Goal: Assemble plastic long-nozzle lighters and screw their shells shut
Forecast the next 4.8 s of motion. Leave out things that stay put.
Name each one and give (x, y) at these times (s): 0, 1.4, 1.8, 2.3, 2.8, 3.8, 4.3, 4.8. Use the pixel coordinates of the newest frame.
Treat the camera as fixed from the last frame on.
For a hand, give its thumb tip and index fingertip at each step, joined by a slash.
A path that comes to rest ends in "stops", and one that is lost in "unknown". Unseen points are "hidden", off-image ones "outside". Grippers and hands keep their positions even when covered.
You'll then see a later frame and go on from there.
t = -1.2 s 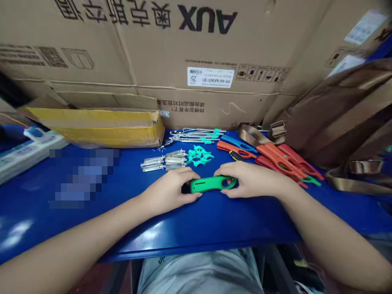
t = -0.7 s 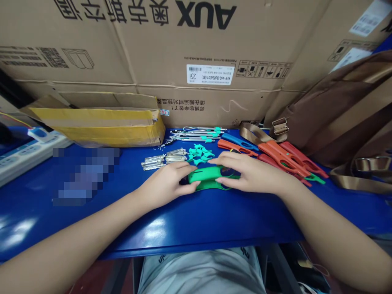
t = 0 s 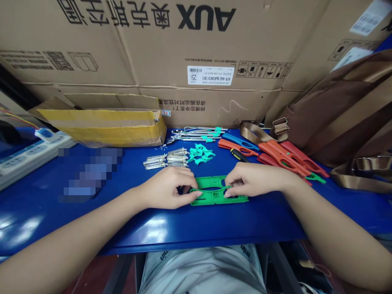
metal nozzle rod with white wires and teal tip: hidden (194, 136) (201, 131) (206, 128) (207, 129) (209, 135) stops
left hand: (200, 195)/(194, 198) (202, 205)/(203, 195) (202, 203)/(204, 193) (183, 149)/(185, 144) (184, 138)/(182, 132) (185, 135)/(183, 132) (183, 133)/(185, 133) (184, 138)/(184, 136)
right hand: (225, 198)/(242, 193) (207, 142)/(205, 141) (215, 124)/(212, 128) (217, 122)/(218, 126) (220, 124)/(221, 129) (223, 126)/(228, 140) (220, 138)/(221, 144) (219, 133)/(226, 140)

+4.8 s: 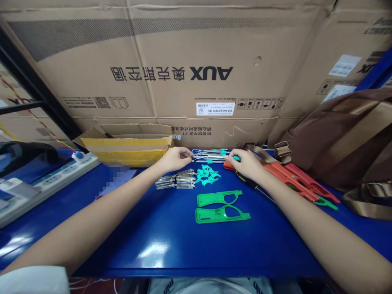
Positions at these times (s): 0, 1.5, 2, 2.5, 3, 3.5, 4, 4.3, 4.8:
green lighter shell half: (220, 215) (220, 215) (220, 215) (220, 215) (220, 215) (221, 215) (220, 215) (218, 213) (213, 201)
green lighter shell half: (218, 198) (218, 198) (218, 198) (218, 198) (218, 198) (218, 198) (218, 198) (218, 198) (212, 187)
metal nozzle rod with white wires and teal tip: (214, 158) (213, 162) (226, 154) (225, 175) (220, 190) (233, 184) (233, 186) (231, 190) (227, 197)
left hand: (192, 160)/(193, 158) (201, 152)/(198, 150) (203, 152)/(202, 154) (205, 185)/(201, 167) (210, 197)/(211, 193) (211, 208)/(210, 192) (211, 218)/(207, 210) (204, 207)/(200, 210) (201, 196)/(201, 198)
right hand: (225, 156)/(231, 162) (224, 162)/(222, 163) (235, 153)/(235, 157) (236, 176)/(232, 175) (226, 195)/(224, 195) (237, 189)/(241, 189) (239, 186)/(241, 190) (235, 193)/(236, 193) (232, 202)/(235, 201)

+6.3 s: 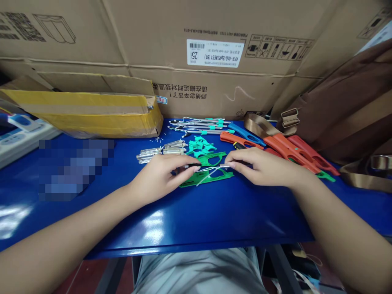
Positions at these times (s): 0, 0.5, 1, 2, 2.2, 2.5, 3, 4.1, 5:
green lighter shell half: (206, 176) (206, 175) (204, 177) (202, 180) (202, 179) (202, 179) (202, 179) (200, 182) (200, 183)
metal nozzle rod with white wires and teal tip: (222, 167) (226, 172) (225, 175) (225, 180) (224, 179) (224, 178) (222, 180) (216, 182) (215, 184)
left hand: (197, 170)/(200, 167) (197, 176)/(201, 174) (191, 181)/(198, 178) (193, 180)/(195, 178) (193, 179)/(195, 178) (193, 179)/(195, 177) (193, 179)/(195, 177) (196, 181)/(198, 180) (199, 182)/(201, 181)
right hand: (228, 165)/(227, 171) (232, 173)/(231, 176) (234, 175)/(233, 176) (233, 181)/(234, 183) (231, 180)/(232, 182) (230, 179)/(231, 183) (223, 180)/(227, 180) (207, 179)/(201, 178) (210, 178)/(204, 181)

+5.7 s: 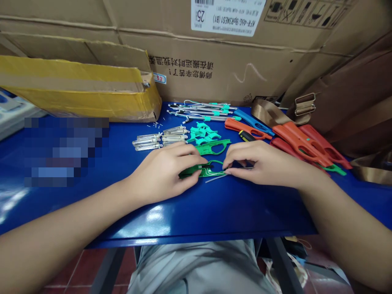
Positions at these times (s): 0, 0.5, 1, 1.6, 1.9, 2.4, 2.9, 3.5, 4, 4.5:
metal nozzle rod with white wires and teal tip: (224, 173) (223, 176) (223, 177) (225, 177) (224, 177) (232, 175) (233, 174) (233, 174) (220, 177) (219, 175)
clear lighter fuel tank: hidden hidden hidden hidden hidden hidden hidden hidden (175, 137) (192, 159)
left hand: (200, 171)/(208, 165) (203, 179)/(212, 178) (204, 180)/(211, 181) (204, 180)/(211, 180) (206, 181)/(216, 170) (206, 181)/(214, 174) (208, 180)/(212, 164) (183, 147)/(183, 145) (177, 141)/(176, 137) (200, 162)/(201, 157)
right hand: (229, 172)/(226, 174) (227, 173)/(223, 177) (226, 174)/(223, 180) (230, 178)/(229, 181) (226, 177)/(227, 179) (239, 172)/(238, 172) (227, 153)/(220, 150) (226, 145)/(217, 141) (216, 176)/(217, 167) (215, 180)/(217, 178)

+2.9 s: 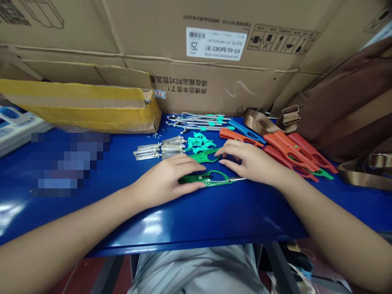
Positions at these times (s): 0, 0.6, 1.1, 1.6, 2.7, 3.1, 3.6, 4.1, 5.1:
metal nozzle rod with white wires and teal tip: (228, 180) (228, 180) (215, 183) (215, 182) (215, 179) stops
clear lighter fuel tank: hidden hidden (174, 147) (189, 167) (194, 179) (192, 177) stops
left hand: (204, 186)/(207, 172) (181, 156)/(181, 154) (175, 150)/(174, 147) (197, 169)/(197, 165) (200, 185)/(205, 181) (200, 181)/(204, 177) (201, 180)/(206, 175) stops
right hand: (222, 161)/(215, 158) (220, 153)/(213, 150) (212, 182)/(212, 174) (211, 186)/(213, 184) (207, 182)/(212, 181) (212, 182)/(216, 176) (211, 178)/(215, 179) stops

